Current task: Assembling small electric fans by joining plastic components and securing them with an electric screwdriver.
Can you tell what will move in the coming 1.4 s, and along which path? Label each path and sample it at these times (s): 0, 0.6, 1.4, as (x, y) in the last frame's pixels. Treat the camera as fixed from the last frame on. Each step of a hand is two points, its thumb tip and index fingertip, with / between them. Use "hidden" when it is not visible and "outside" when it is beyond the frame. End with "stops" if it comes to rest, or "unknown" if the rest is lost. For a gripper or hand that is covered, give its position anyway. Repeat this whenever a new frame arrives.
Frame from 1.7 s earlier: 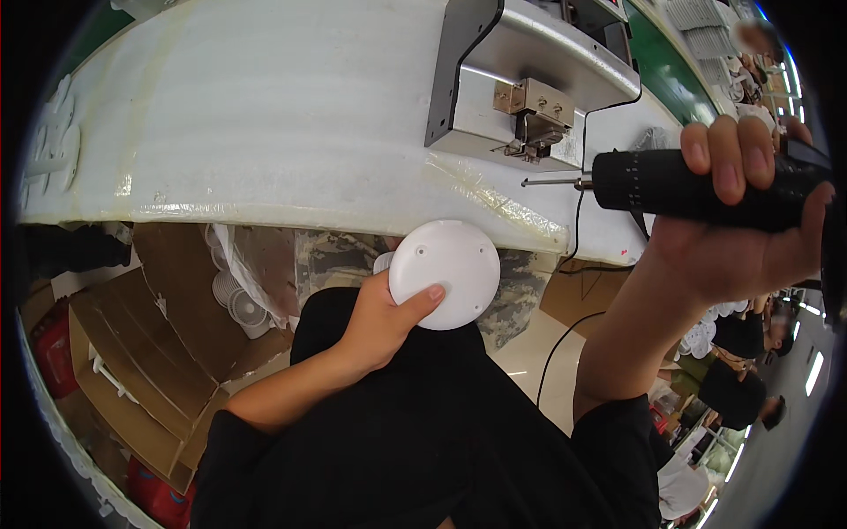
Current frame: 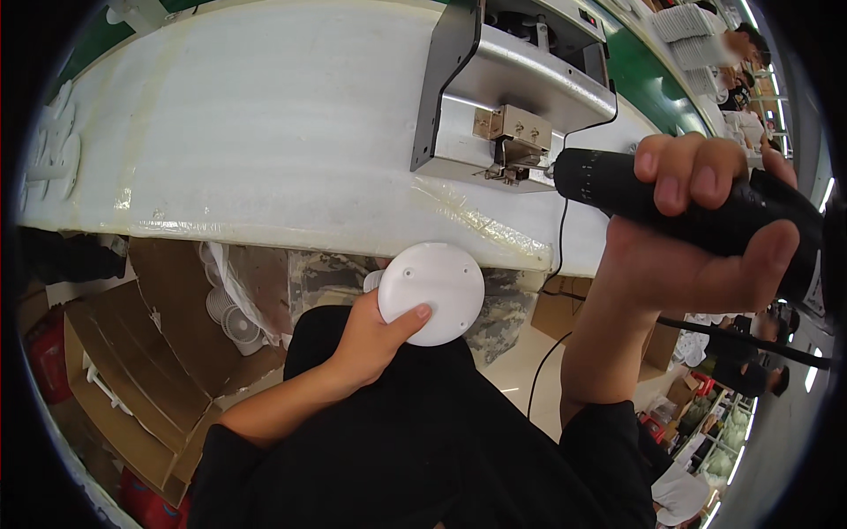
black electric screwdriver: (688, 209) (640, 290) (571, 303)
right hand: (784, 272)/(776, 151) (737, 343)/(732, 215) (619, 387)/(622, 260)

